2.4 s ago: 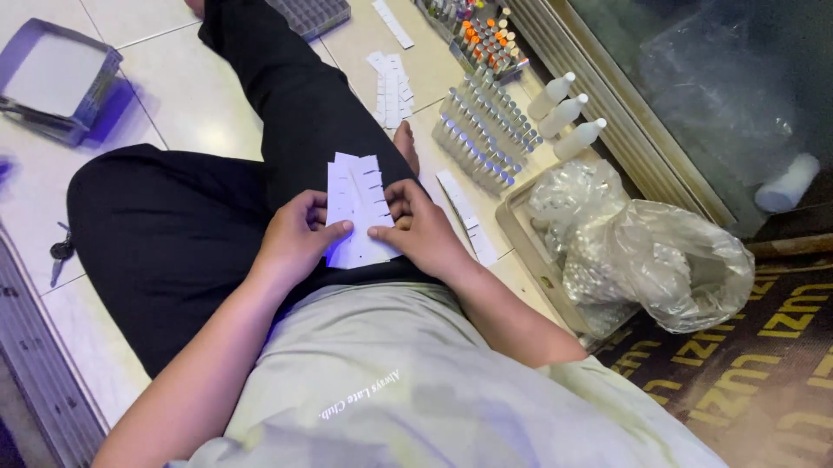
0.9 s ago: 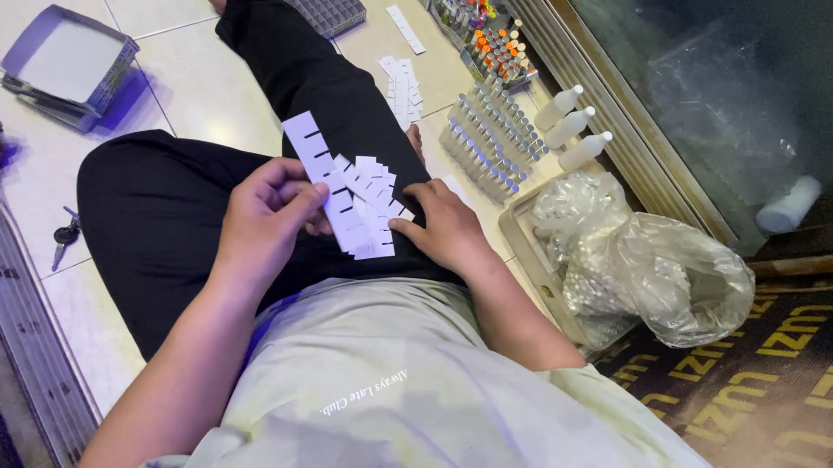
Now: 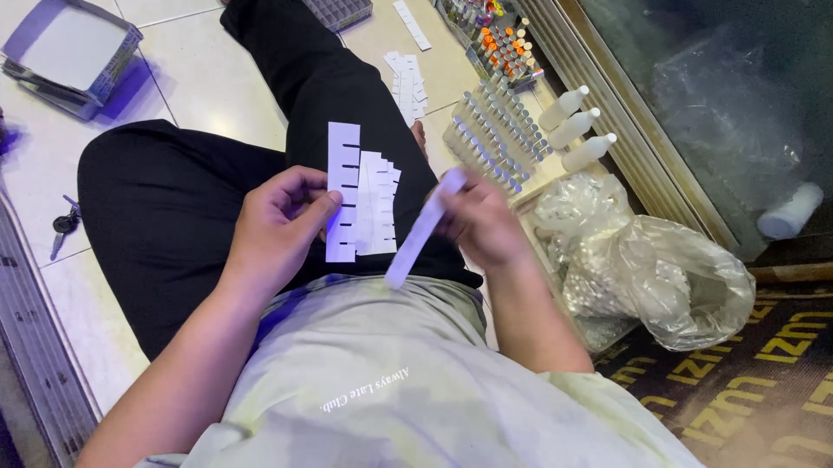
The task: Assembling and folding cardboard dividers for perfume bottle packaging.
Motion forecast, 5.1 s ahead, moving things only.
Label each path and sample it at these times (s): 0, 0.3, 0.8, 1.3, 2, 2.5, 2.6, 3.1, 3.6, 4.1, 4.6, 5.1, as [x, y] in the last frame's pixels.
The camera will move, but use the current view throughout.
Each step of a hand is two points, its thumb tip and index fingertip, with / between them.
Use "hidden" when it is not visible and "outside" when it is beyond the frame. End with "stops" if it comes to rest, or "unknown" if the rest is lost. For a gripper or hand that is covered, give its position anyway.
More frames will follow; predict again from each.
white slotted cardboard strip: [342, 192] [343, 193] [363, 207] [377, 214] [379, 215] [379, 215] [379, 215] [380, 217] [383, 223] [378, 217] [359, 206] [353, 203]
white slotted cardboard strip: [424, 229] [402, 244] [399, 171] [399, 175] [403, 175] [403, 174] [402, 174] [403, 176] [391, 173] [380, 160] [361, 139] [353, 141]
left hand: [335, 195]/[340, 186] [336, 195]/[340, 187] [351, 209]/[361, 201] [365, 217]/[377, 212] [369, 216]/[382, 213] [368, 215]/[381, 212] [369, 215]/[382, 213] [368, 219]/[381, 214] [373, 221]/[388, 216] [368, 216]/[384, 212] [352, 202]/[365, 200] [349, 200]/[359, 199]
right hand: [441, 194]/[446, 187] [383, 273]/[380, 256] [392, 191]/[397, 192] [397, 190]/[394, 189] [402, 188]/[398, 190] [400, 189]/[398, 187] [399, 190]/[396, 190] [400, 188]/[396, 190] [403, 195]/[395, 196] [388, 202]/[386, 184] [404, 194]/[401, 179] [383, 215]/[406, 212]

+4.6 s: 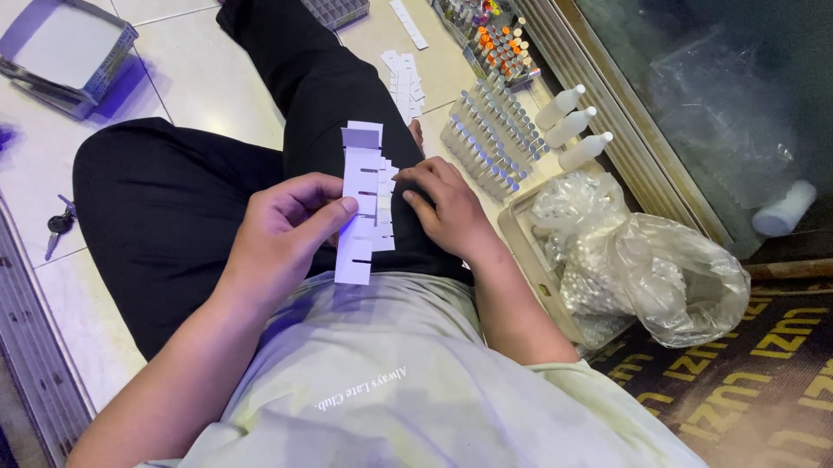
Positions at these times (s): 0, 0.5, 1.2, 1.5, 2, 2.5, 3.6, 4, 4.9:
white slotted cardboard strip: [359, 204] [353, 202] [349, 200] [350, 198] [363, 201] [371, 205] [373, 205] [354, 192] [347, 187]
white slotted cardboard strip: [361, 138] [353, 139] [346, 137] [350, 134] [362, 142] [373, 145] [372, 147] [346, 130] [344, 125]
white slotted cardboard strip: hidden [390, 219] [429, 161] [423, 170] [423, 183] [394, 189] [372, 170] [349, 154] [343, 149]
white slotted cardboard strip: hidden hidden [396, 231] [396, 231] [396, 231] [396, 231] [396, 231] [390, 223] [497, 153]
left hand: [352, 200]/[364, 198] [349, 199]/[359, 197] [343, 198]/[353, 194] [342, 196]/[350, 187] [352, 203]/[356, 194] [360, 207]/[365, 200] [362, 204]/[370, 199] [345, 193]/[349, 185] [340, 187]/[336, 165]
right hand: [403, 193]/[400, 178] [382, 214]/[404, 211] [439, 174]/[432, 168] [449, 183]/[455, 155] [446, 164]/[437, 152] [399, 180]/[403, 155] [404, 177]/[403, 146] [393, 245]/[405, 220] [531, 148]/[527, 142]

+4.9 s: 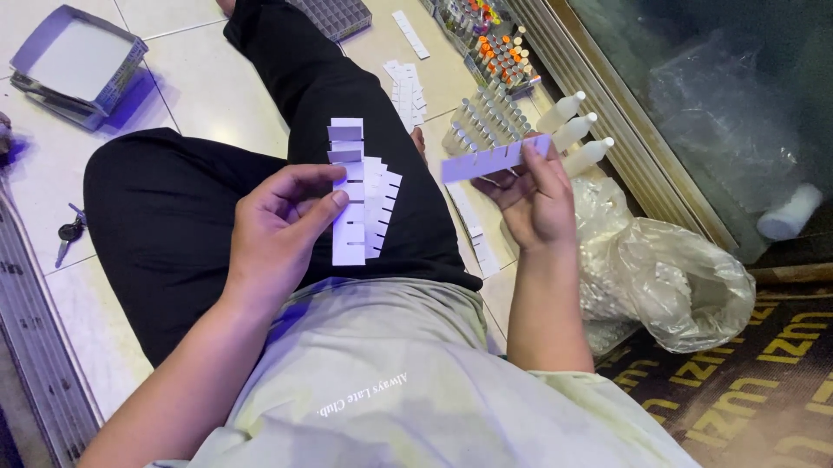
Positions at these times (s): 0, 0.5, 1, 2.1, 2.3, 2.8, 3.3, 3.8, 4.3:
white slotted cardboard strip: [348, 192] [353, 183] [362, 189] [372, 199] [354, 187] [348, 183] [348, 182] [352, 178] [355, 180]
white slotted cardboard strip: [345, 133] [343, 123] [354, 130] [367, 140] [342, 125] stops
white slotted cardboard strip: [344, 156] [345, 144] [357, 151] [368, 161] [346, 147] [339, 144] [341, 144] stops
white slotted cardboard strip: [495, 159] [398, 253] [398, 186] [369, 183] [348, 170] [342, 167] [344, 167] [347, 162] [351, 164]
white slotted cardboard strip: hidden hidden hidden hidden [385, 201] [384, 206] [402, 223] [407, 183] [376, 191]
left hand: [341, 193]/[337, 172] [352, 209]/[341, 161] [363, 226]/[351, 166] [370, 235]/[364, 175] [356, 224]/[342, 163] [353, 221]/[336, 160] [353, 223]/[336, 159] [355, 220]/[337, 155] [361, 221]/[343, 158]
right hand: [529, 153]/[525, 147] [391, 271]/[384, 247] [393, 207]/[394, 202] [381, 224]/[376, 211] [400, 198]/[402, 190] [379, 216]/[391, 180] [419, 216]/[422, 190] [421, 201]/[424, 186] [389, 211]/[388, 199]

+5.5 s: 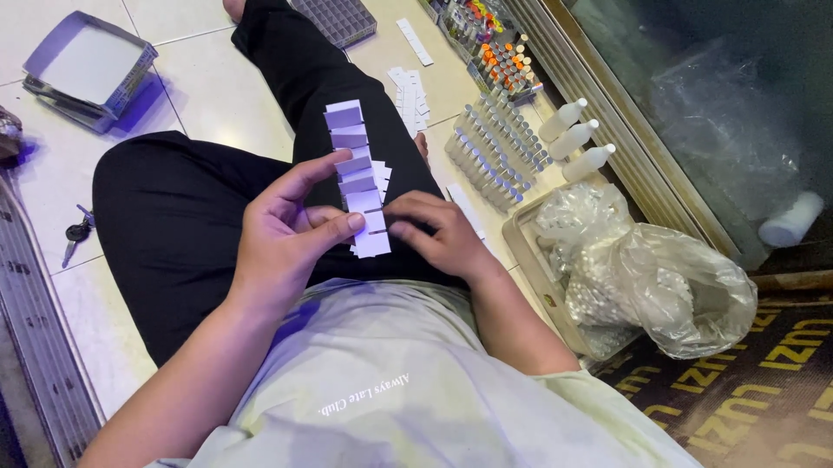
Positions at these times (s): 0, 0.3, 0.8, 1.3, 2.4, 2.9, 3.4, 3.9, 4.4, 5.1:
white slotted cardboard strip: [358, 179] [349, 177] [347, 177] [346, 176] [346, 167] [356, 175] [351, 171] [354, 171] [351, 168] [341, 159]
white slotted cardboard strip: [344, 118] [335, 113] [331, 115] [330, 114] [328, 104] [340, 113] [332, 108] [337, 108] [333, 104] [319, 97]
white slotted cardboard strip: [349, 139] [340, 137] [337, 137] [335, 136] [335, 126] [345, 135] [340, 130] [345, 130] [339, 126] [327, 119]
white slotted cardboard strip: [354, 162] [346, 161] [343, 161] [342, 159] [341, 149] [351, 156] [346, 153] [351, 154] [346, 150] [336, 141]
white slotted cardboard strip: [358, 183] [349, 183] [347, 182] [346, 181] [347, 170] [356, 178] [353, 175] [357, 175] [352, 172] [344, 163]
white slotted cardboard strip: hidden hidden [375, 195] [385, 205] [390, 201] [361, 200] [358, 197] [361, 197] [358, 193] [350, 185]
white slotted cardboard strip: hidden hidden hidden hidden hidden [395, 191] [395, 191] [395, 190] [396, 192] [424, 194]
left hand: [362, 221]/[345, 155] [353, 221]/[335, 155] [352, 222]/[333, 154] [350, 220]/[333, 155] [355, 222]/[332, 147] [366, 229]/[345, 152] [360, 226]/[337, 150] [365, 227]/[344, 149] [361, 224]/[337, 145] [356, 232]/[324, 139]
right hand: [388, 223]/[382, 216] [393, 199]/[371, 188] [390, 214]/[375, 209] [389, 219]/[377, 201] [399, 217]/[400, 206] [388, 222]/[389, 218] [406, 197]/[399, 200] [398, 239]/[383, 213] [398, 235]/[385, 215] [434, 217]/[428, 187]

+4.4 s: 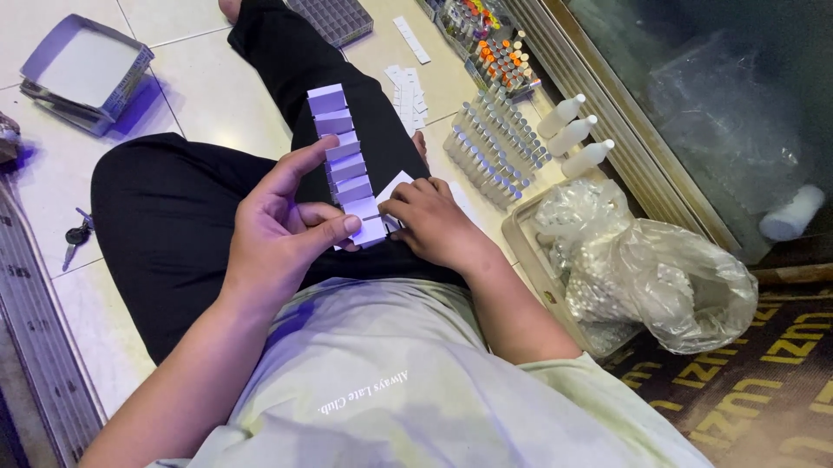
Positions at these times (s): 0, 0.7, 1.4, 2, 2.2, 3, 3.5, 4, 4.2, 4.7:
white slotted cardboard strip: [346, 166] [336, 158] [339, 154] [355, 162] [358, 164] [390, 196] [382, 194] [386, 191] [398, 172] [402, 155]
white slotted cardboard strip: [327, 103] [313, 95] [314, 91] [334, 101] [338, 106] [390, 132] [386, 126] [392, 117] [413, 84] [422, 65]
white slotted cardboard strip: [333, 125] [321, 117] [323, 114] [340, 124] [344, 127] [389, 153] [384, 149] [389, 142] [408, 112] [415, 92]
white slotted cardboard strip: [341, 148] [331, 140] [333, 136] [350, 145] [353, 148] [391, 177] [382, 173] [387, 164] [404, 135] [409, 117]
white slotted cardboard strip: [348, 170] [339, 162] [342, 158] [357, 166] [360, 169] [390, 203] [381, 197] [384, 183] [401, 159] [404, 139]
white slotted cardboard strip: [354, 191] [346, 184] [351, 180] [363, 187] [367, 189] [390, 225] [377, 221] [384, 201] [394, 183] [394, 166]
white slotted cardboard strip: [393, 190] [421, 192] [395, 204] [370, 208] [373, 209] [391, 249] [376, 252] [384, 240] [389, 212] [391, 197]
left hand: [357, 223]/[332, 143] [352, 230]/[319, 137] [359, 228]/[322, 130] [371, 230]/[340, 137] [375, 233]/[347, 141] [387, 273]/[385, 178] [375, 251]/[370, 158] [373, 212]/[337, 154] [393, 233]/[361, 168] [411, 253]/[396, 236]
right hand: [396, 234]/[382, 214] [431, 215]/[425, 184] [407, 220]/[398, 214] [385, 235]/[379, 230] [384, 235]/[377, 233] [447, 153]/[375, 110] [389, 226]/[364, 152] [369, 202]/[360, 150] [384, 171]/[375, 127] [398, 145]/[383, 108]

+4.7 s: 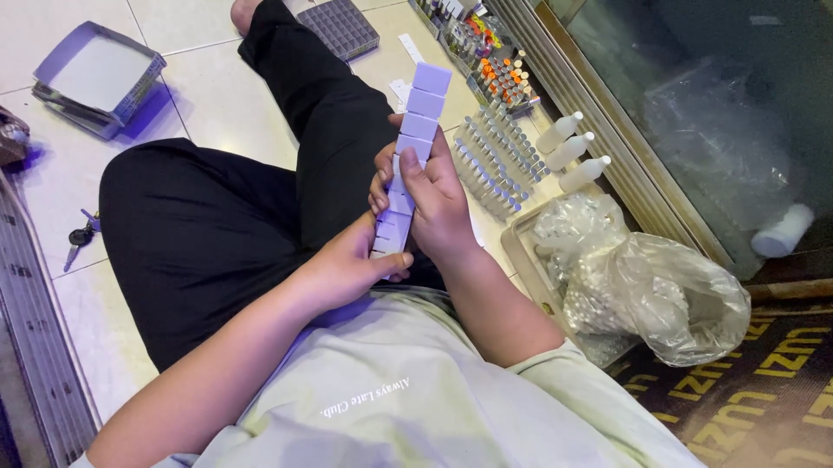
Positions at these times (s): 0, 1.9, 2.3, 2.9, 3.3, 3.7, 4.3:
white slotted cardboard strip: [410, 164] [471, 228] [468, 226] hidden hidden hidden hidden
white slotted cardboard strip: [378, 219] [378, 219] [378, 219] [378, 219] [401, 156] [426, 118] hidden
right hand: [407, 153]/[394, 118] [477, 239]/[484, 233] [476, 238]/[483, 236] [441, 215]/[407, 183] [422, 174]/[414, 156] [426, 106]/[432, 103] [400, 102]/[402, 106]

